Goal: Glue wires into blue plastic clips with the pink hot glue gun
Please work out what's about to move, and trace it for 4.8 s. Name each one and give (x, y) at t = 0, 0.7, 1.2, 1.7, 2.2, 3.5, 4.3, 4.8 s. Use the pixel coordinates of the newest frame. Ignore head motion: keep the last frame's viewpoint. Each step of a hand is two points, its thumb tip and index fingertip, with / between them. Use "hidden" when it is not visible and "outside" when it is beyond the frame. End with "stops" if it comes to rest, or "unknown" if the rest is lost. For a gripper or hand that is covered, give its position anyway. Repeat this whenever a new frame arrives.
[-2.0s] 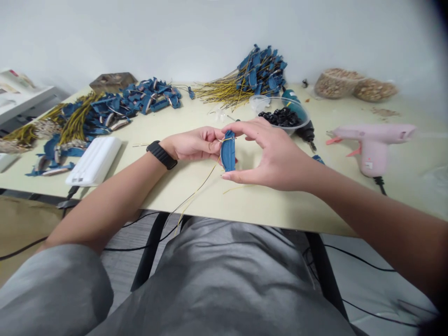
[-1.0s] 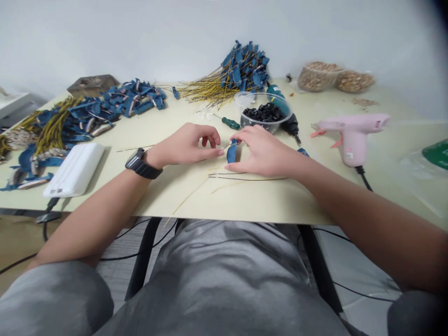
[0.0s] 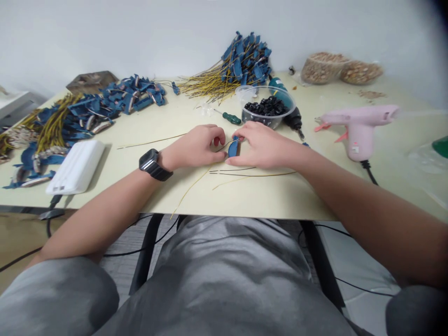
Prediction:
left hand: (224, 156)/(222, 149) (207, 152)/(209, 146) (193, 143)/(196, 139) (184, 138)/(187, 133) (223, 149)/(221, 129) (236, 168)/(239, 135) (238, 166)/(236, 140) (236, 165)/(236, 138)
right hand: (227, 162)/(232, 150) (227, 164)/(229, 145) (228, 164)/(231, 147) (226, 163)/(230, 146) (226, 163)/(231, 146) (245, 140)/(240, 143) (239, 141)/(238, 143) (242, 136)/(240, 137)

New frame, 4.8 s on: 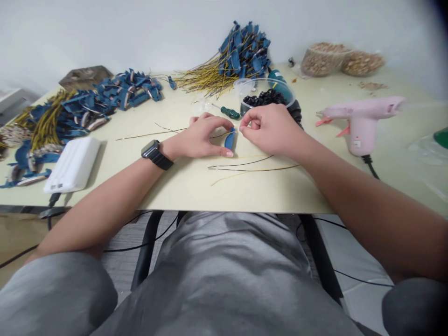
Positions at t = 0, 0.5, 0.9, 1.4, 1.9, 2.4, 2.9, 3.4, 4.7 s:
blue plastic clip with wires: (305, 139) (305, 139) (305, 139) (310, 151) (310, 155) (241, 148) (221, 130) (209, 118) (209, 116)
left hand: (235, 160)/(234, 133) (231, 130)/(227, 119) (226, 119)/(221, 118) (219, 115)/(217, 118) (222, 113)/(218, 120) (226, 115)/(221, 127) (218, 129)/(204, 138) (212, 118)/(204, 130) (212, 117)/(200, 128)
right hand: (241, 130)/(238, 132) (251, 107)/(258, 117) (297, 88)/(306, 96) (316, 168)/(310, 138) (321, 167)/(302, 149) (255, 162)/(231, 141) (225, 149)/(206, 121) (218, 130)/(213, 102) (213, 135)/(222, 138)

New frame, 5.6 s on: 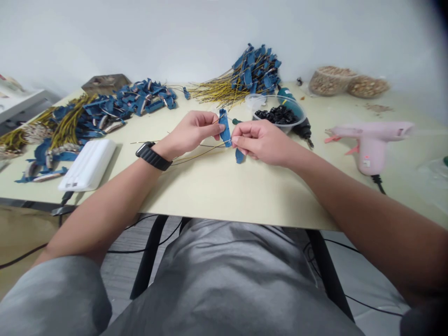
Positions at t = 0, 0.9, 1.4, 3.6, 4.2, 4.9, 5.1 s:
blue plastic clip with wires: (225, 128) (208, 130) (202, 146) (215, 153) (216, 139) stops
left hand: (228, 128)/(218, 138) (216, 130)/(200, 143) (216, 150)/(195, 153) (222, 156)/(208, 151) (227, 137)/(217, 147) (229, 132)/(219, 144) (228, 131)/(219, 144)
right hand: (230, 144)/(236, 148) (212, 141)/(221, 123) (219, 137)/(216, 133) (208, 153)/(208, 156) (217, 154)/(219, 163) (209, 148)/(216, 159) (208, 147)/(217, 159)

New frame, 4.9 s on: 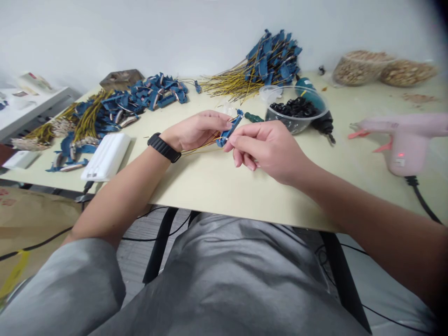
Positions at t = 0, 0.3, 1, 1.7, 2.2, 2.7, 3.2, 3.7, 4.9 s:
blue plastic clip with wires: (230, 129) (230, 129) (231, 128) (235, 126) (238, 128) (240, 127) (240, 128) (240, 126) (242, 120)
left hand: (242, 125)/(231, 138) (241, 124)/(231, 138) (241, 126)/(231, 136) (234, 124)/(223, 134) (243, 124)/(227, 135) (247, 145)/(253, 98) (241, 160)/(251, 104) (243, 156)/(252, 113) (246, 151)/(261, 101)
right hand: (221, 141)/(227, 154) (220, 140)/(228, 153) (223, 143)/(230, 154) (229, 133)/(245, 151) (235, 134)/(247, 150) (239, 133)/(249, 148) (238, 131)/(248, 146) (236, 119)/(250, 142) (242, 125)/(252, 141)

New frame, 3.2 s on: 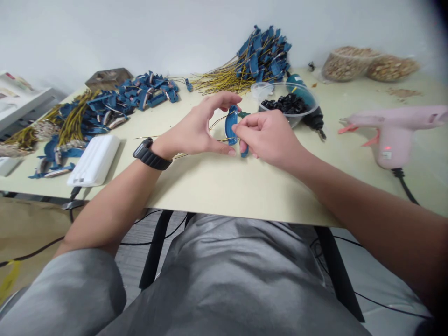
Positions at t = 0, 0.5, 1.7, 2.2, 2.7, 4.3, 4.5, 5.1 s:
left hand: (234, 159)/(242, 101) (235, 154)/(243, 111) (239, 149)/(251, 99) (236, 150)/(246, 105) (239, 147)/(241, 106) unknown
right hand: (230, 130)/(240, 145) (227, 117)/(242, 140) (234, 123)/(244, 139) (231, 128)/(239, 140) (239, 131)/(246, 138) (230, 129)/(242, 141) (227, 130)/(241, 142) (240, 119)/(254, 136)

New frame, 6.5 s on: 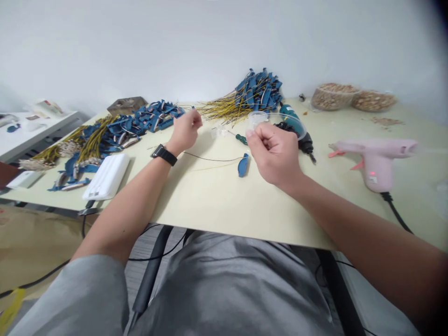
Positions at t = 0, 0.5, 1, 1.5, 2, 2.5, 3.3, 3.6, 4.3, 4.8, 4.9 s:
thin loose wire: hidden (132, 58) (146, 64) (168, 73) (213, 125) (234, 164) hidden hidden hidden hidden hidden
left hand: (195, 125)/(199, 126) (118, 68)/(131, 72) (135, 81)/(144, 70) (157, 83)/(165, 78) (200, 139)/(214, 143) (221, 166)/(231, 166) (237, 172)/(232, 176) (244, 175)/(242, 156) (248, 184)/(250, 151) (258, 185)/(247, 158) (259, 185)/(247, 157)
right hand: (245, 130)/(265, 152) (228, 168)/(219, 167) (206, 172)/(198, 172) (215, 138)/(206, 141) (263, 149)/(256, 153) (242, 169)/(243, 175) (243, 172)/(246, 176) (250, 169)/(250, 172) (250, 170)/(251, 173) (254, 167)/(255, 171) (255, 168)/(256, 171)

